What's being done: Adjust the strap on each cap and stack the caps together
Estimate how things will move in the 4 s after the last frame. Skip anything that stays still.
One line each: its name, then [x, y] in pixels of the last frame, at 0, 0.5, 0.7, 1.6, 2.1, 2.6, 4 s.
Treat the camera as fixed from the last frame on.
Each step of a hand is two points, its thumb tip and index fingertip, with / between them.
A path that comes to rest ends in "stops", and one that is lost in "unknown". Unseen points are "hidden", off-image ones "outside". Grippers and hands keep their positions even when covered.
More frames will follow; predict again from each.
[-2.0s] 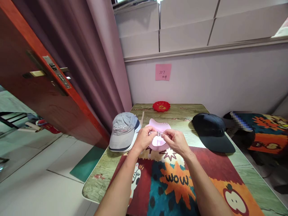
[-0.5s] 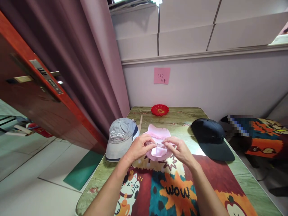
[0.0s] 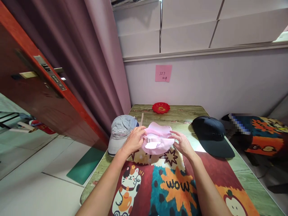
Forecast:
pink baseball cap: [158, 139] [170, 162] [169, 162] [158, 151] [210, 112] [213, 131] [213, 136]
left hand: [142, 139]/[148, 137] [149, 128]/[153, 125] [148, 132]/[154, 129] [139, 129]/[149, 126] [163, 159]/[164, 159] [162, 159]/[164, 160] [161, 163]/[165, 164]
right hand: [173, 141]/[168, 140] [183, 139]/[174, 136] [182, 134]/[170, 133] [180, 167]/[174, 161] [227, 128]/[231, 125] [231, 144]/[236, 145] [171, 139]/[171, 139]

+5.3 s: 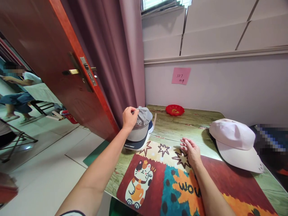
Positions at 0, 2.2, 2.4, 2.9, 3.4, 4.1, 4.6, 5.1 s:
grey 'Always' baseball cap: [140, 122] [177, 141] [179, 143] [178, 143] stops
left hand: [137, 110]/[137, 112] [176, 138]/[172, 138] [176, 141]/[173, 138] [174, 140]/[173, 136] [172, 135]/[170, 135] [174, 138]/[172, 135] [173, 132]/[175, 131] [175, 135]/[175, 132]
right hand: [184, 140]/[183, 139] [192, 139]/[187, 143] [186, 141]/[189, 148] [185, 147]/[183, 145] [178, 145]/[180, 145] [175, 146]/[176, 146] [181, 132]/[181, 135] [176, 130]/[177, 135]

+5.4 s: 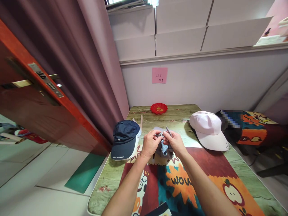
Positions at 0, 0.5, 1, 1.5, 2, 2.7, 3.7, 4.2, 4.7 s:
left hand: [161, 137]/[162, 134] [163, 137]/[161, 133] [164, 137]/[161, 132] [164, 139]/[163, 134] [162, 139]/[159, 135] [159, 135]/[157, 136] [161, 140]/[158, 140] [164, 137]/[159, 139] [160, 142]/[161, 138]
right hand: [163, 131]/[165, 136] [165, 132]/[167, 137] [164, 134]/[168, 140] [163, 135]/[166, 140] [161, 138]/[161, 134] [160, 140]/[159, 135] [169, 144]/[168, 144] [161, 141]/[160, 138] [162, 138]/[161, 139]

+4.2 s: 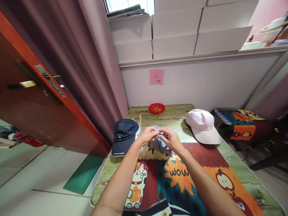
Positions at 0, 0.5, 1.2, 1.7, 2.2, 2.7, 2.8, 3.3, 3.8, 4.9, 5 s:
left hand: [161, 132]/[157, 134] [158, 136]/[159, 133] [160, 137]/[160, 132] [162, 135]/[160, 132] [162, 136]/[161, 133] [163, 136]/[162, 133] [163, 136]/[162, 133] [162, 140]/[163, 136] [160, 137]/[159, 134] [158, 133]/[157, 135] [159, 134]/[157, 135]
right hand: [159, 135]/[158, 133] [160, 133]/[159, 133] [162, 131]/[164, 133] [162, 131]/[164, 132] [162, 133]/[165, 134] [163, 133]/[165, 134] [163, 135]/[165, 135] [162, 138]/[165, 137] [159, 139]/[159, 132] stops

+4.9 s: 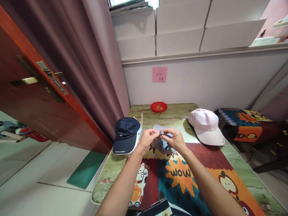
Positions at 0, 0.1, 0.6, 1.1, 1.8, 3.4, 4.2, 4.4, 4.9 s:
grey 'Always' baseball cap: [163, 142] [163, 141] [162, 141] [162, 141] [162, 139] [160, 153] [188, 114] [208, 106] [208, 115]
left hand: [161, 133]/[159, 134] [161, 133]/[159, 135] [155, 134]/[154, 134] [160, 133]/[158, 136] [161, 136]/[158, 137] [143, 129]/[156, 127] [164, 146]/[164, 149] [164, 151]/[165, 153] [164, 152]/[165, 153]

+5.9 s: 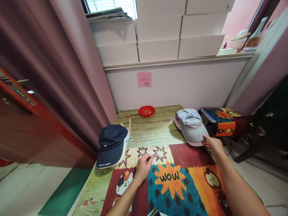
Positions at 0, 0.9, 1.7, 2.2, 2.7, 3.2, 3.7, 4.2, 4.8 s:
grey 'Always' baseball cap: [192, 125] [187, 125] [186, 127] [186, 128] [185, 129] stops
navy baseball cap: [111, 145] [111, 145] [111, 145] [111, 145] [111, 145] [111, 145] [114, 145] [110, 142] [147, 151]
left hand: [153, 158]/[154, 160] [153, 158]/[154, 160] [153, 161]/[154, 165] [153, 164]/[154, 167] [153, 166]/[154, 169] [144, 156]/[143, 152] [111, 132]/[107, 131] [104, 127]/[103, 127] [131, 139]/[131, 138]
right hand: [202, 136]/[206, 137] [197, 136]/[208, 134] [184, 139]/[197, 126] [182, 142]/[195, 131] [182, 141]/[194, 131] [182, 141]/[194, 131] [179, 139]/[193, 129] [150, 144]/[151, 137] [152, 131]/[151, 128]

